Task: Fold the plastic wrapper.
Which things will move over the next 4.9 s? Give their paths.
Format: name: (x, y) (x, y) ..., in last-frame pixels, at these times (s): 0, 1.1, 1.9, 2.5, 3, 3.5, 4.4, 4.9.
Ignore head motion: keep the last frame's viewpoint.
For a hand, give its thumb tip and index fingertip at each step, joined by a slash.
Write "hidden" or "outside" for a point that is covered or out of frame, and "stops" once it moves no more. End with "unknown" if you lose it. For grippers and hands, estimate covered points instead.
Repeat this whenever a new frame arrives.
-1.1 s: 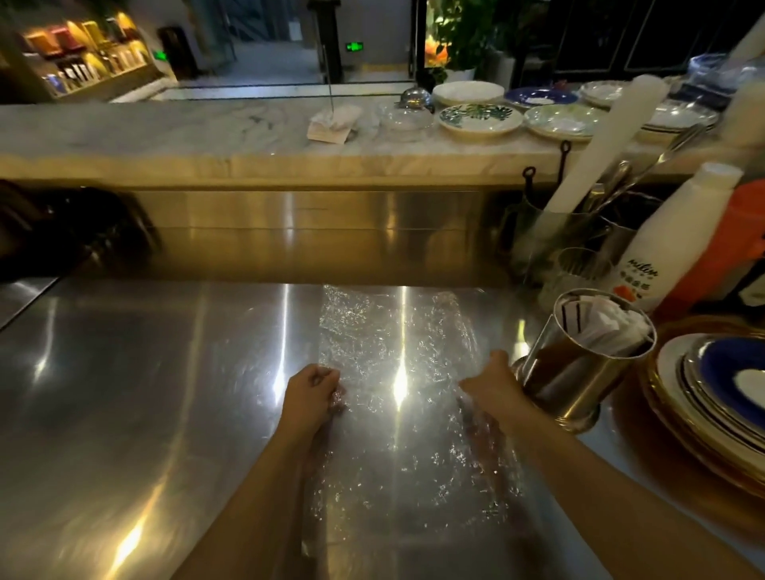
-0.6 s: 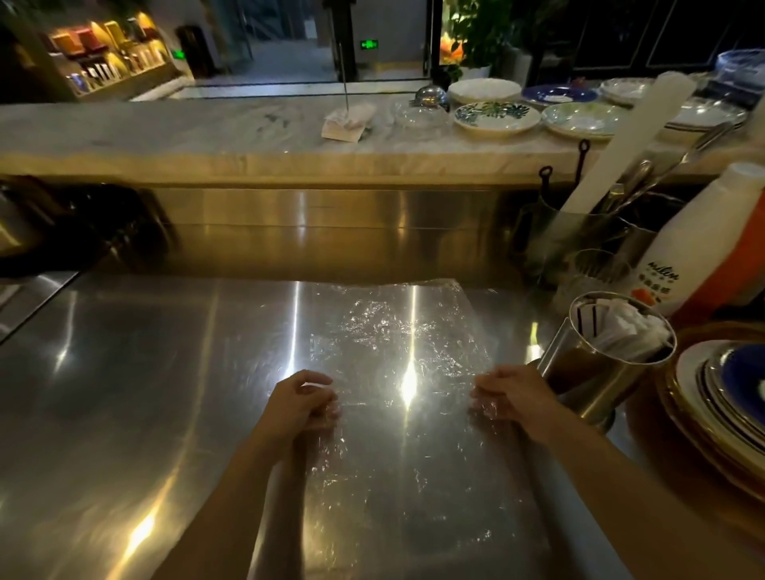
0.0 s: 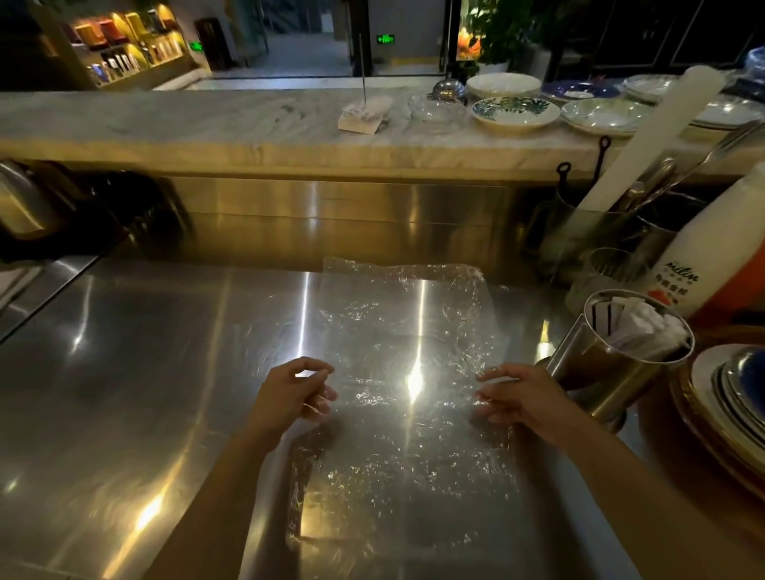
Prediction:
clear plastic wrapper: (406, 401) (410, 407) (407, 404) (427, 333) (440, 355) (449, 379) (439, 442) (431, 417)
left hand: (325, 374)/(333, 372) (336, 384)/(327, 351) (347, 351)/(356, 327) (330, 304)/(373, 305) (402, 371)/(399, 359) (384, 372)/(386, 365) (432, 415)/(421, 344) (418, 394)/(418, 383)
right hand: (480, 387)/(476, 380) (485, 396)/(483, 348) (463, 382)/(462, 336) (495, 348)/(491, 342) (509, 364)/(500, 353) (516, 383)/(502, 370) (484, 391)/(458, 335) (477, 394)/(473, 350)

